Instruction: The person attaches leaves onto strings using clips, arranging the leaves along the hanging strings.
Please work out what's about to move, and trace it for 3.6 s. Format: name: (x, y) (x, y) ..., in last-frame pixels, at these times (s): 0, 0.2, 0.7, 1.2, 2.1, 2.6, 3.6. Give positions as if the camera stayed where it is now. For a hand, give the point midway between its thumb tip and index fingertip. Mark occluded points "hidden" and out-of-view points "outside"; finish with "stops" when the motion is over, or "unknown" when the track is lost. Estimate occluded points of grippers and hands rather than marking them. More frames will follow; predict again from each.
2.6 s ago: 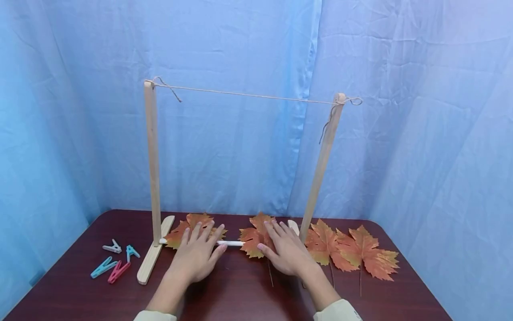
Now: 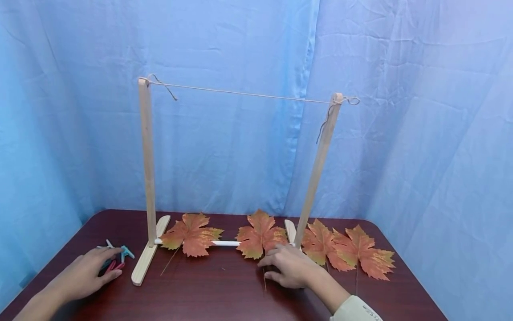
red clothespin: (115, 266) (115, 266) (115, 266) (114, 258) (113, 250) (120, 236) (155, 195)
orange maple leaf: (261, 235) (261, 235) (257, 237) (254, 236) (264, 233) (266, 230) (265, 209)
left hand: (131, 259) (131, 259) (131, 258) (128, 254) (127, 249) (134, 234) (167, 196)
right hand: (264, 268) (265, 268) (261, 259) (256, 251) (258, 232) (265, 214) (277, 178)

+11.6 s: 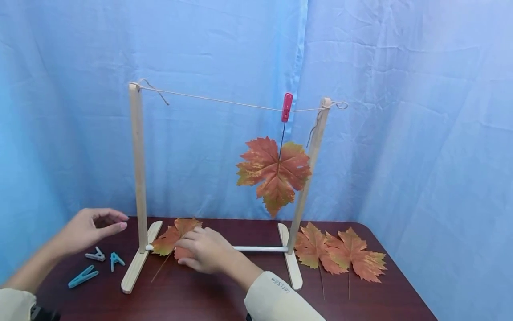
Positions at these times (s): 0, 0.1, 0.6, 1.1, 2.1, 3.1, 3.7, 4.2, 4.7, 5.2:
turquoise clothespin: (115, 259) (115, 259) (115, 259) (115, 259) (116, 262) (114, 257) (110, 240) (118, 219) (132, 204) (149, 192)
orange maple leaf: (178, 236) (178, 236) (178, 236) (178, 236) (194, 234) (197, 230) (210, 247) (197, 240) (202, 235) (217, 220)
left hand: (134, 222) (132, 229) (123, 259) (125, 263) (130, 265) (126, 254) (121, 233) (127, 212) (140, 197) (156, 185)
right hand: (182, 251) (181, 256) (168, 269) (163, 271) (175, 265) (182, 247) (189, 216) (193, 207) (198, 193) (213, 176)

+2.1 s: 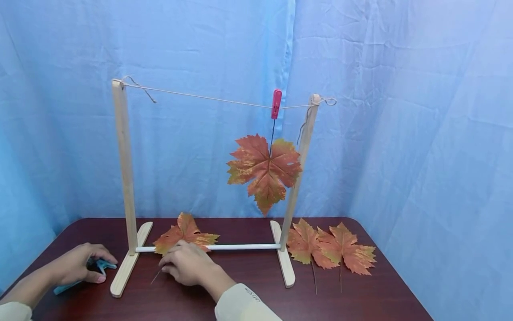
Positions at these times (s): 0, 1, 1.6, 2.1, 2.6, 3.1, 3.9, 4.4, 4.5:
turquoise clothespin: (104, 266) (102, 261) (98, 243) (104, 222) (119, 206) (136, 193) (162, 164) (180, 139) (183, 131)
orange maple leaf: (184, 235) (187, 230) (201, 247) (186, 241) (191, 235) (206, 220) (226, 195) (231, 185) (232, 184)
left hand: (119, 268) (115, 257) (109, 236) (114, 214) (128, 199) (145, 185) (171, 160) (190, 136) (194, 127)
right hand: (166, 267) (173, 248) (179, 216) (183, 207) (188, 193) (203, 175) (227, 147) (234, 136) (234, 135)

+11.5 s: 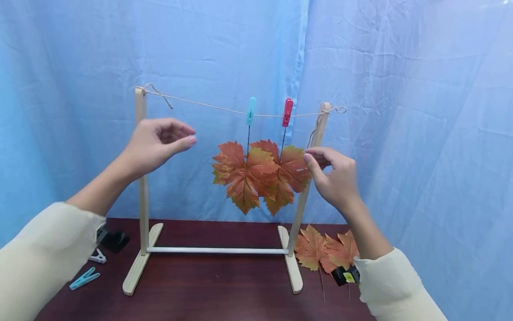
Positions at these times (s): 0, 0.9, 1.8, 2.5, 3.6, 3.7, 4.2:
left hand: (200, 138) (140, 210) (110, 248) (105, 261) (104, 270) stops
right hand: (309, 154) (338, 220) (351, 275) (349, 278) (343, 272) (343, 270) (334, 260)

